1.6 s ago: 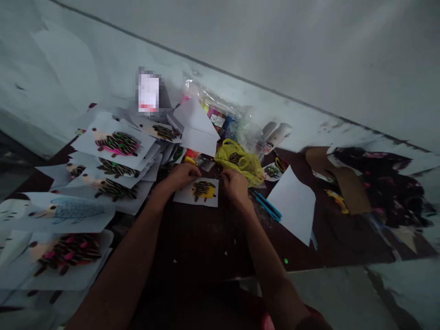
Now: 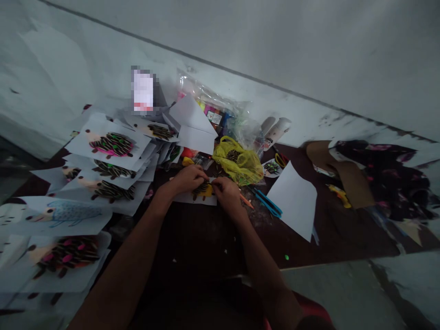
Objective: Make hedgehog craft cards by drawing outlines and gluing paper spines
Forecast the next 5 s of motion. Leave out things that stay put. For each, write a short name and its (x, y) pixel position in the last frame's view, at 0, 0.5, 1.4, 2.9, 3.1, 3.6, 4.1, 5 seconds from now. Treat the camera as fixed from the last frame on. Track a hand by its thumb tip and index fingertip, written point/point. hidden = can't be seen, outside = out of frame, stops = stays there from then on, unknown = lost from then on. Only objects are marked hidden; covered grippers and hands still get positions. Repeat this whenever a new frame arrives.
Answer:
left hand: (201, 179)/(209, 181) (201, 179)/(209, 180) (201, 178)/(209, 180) (195, 170)/(203, 172) (196, 170)/(204, 172) (194, 175)/(205, 176) stops
right hand: (215, 184)/(210, 184) (214, 184)/(210, 184) (211, 183)/(209, 186) (217, 166)/(217, 167) (221, 164)/(219, 165) (217, 185)/(214, 188) (213, 186)/(210, 186) (213, 187)/(210, 187)

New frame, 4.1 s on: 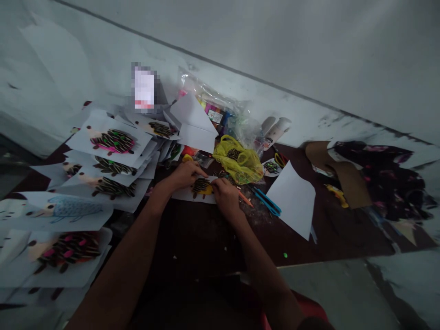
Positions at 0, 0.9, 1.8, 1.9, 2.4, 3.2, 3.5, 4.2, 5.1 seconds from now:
left hand: (194, 175)/(208, 176) (194, 177)/(207, 178) (194, 173)/(203, 173) (194, 173)/(203, 173) (194, 173)/(203, 173) (193, 173)/(203, 173) (193, 174)/(203, 174) (194, 173)/(201, 174) (193, 173)/(199, 176)
right hand: (213, 184)/(210, 185) (213, 185)/(210, 186) (220, 169)/(219, 169) (222, 167)/(220, 168) (218, 185)/(215, 187) (213, 187)/(210, 187) (211, 187)/(209, 189) (224, 178)/(221, 178) (219, 174)/(217, 175)

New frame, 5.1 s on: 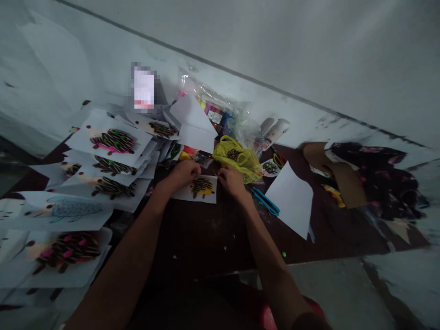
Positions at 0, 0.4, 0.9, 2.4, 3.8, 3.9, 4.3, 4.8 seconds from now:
dark sunflower seed: hidden (223, 175) (218, 177) (212, 184) (208, 173) stops
right hand: (219, 175)/(217, 175) (225, 178)/(222, 177) (223, 180)/(217, 178) (214, 186)/(209, 186) (211, 174)/(207, 173) stops

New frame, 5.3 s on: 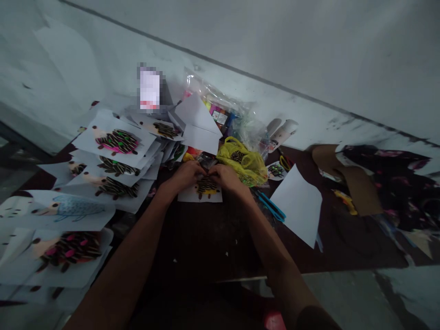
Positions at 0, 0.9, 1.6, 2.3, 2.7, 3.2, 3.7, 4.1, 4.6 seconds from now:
right hand: (212, 176)/(207, 175) (216, 177)/(212, 178) (214, 177)/(210, 178) (213, 176)/(209, 179) (213, 177)/(208, 178) (212, 177)/(207, 178) (222, 172)/(216, 173) stops

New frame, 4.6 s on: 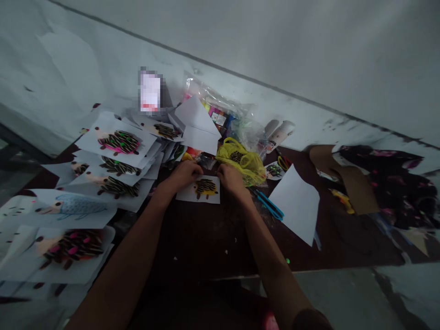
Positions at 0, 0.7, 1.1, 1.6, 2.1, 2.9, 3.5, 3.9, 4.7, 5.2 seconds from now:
dark sunflower seed: hidden (222, 182) (218, 190) (214, 193) (212, 191) (211, 190) hidden hidden hidden hidden
dark sunflower seed: hidden hidden hidden hidden hidden hidden hidden hidden (217, 187) (209, 192)
right hand: (220, 172)/(217, 172) (224, 183)/(219, 183) (220, 191)/(215, 190) (217, 194)/(212, 194) (215, 191)/(211, 191) (213, 191)/(211, 193) (230, 184)/(227, 184) (227, 178)/(224, 178) (219, 189)/(216, 189) (210, 193)/(208, 194)

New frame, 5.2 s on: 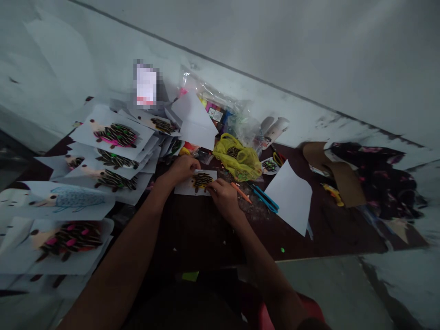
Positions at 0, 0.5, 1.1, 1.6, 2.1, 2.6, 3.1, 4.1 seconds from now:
right hand: (209, 187)/(206, 188) (208, 186)/(206, 187) (208, 187)/(207, 187) (233, 177)/(230, 178) (238, 171)/(234, 170) (238, 160)/(233, 155) (234, 157)/(231, 159) (221, 177)/(219, 176)

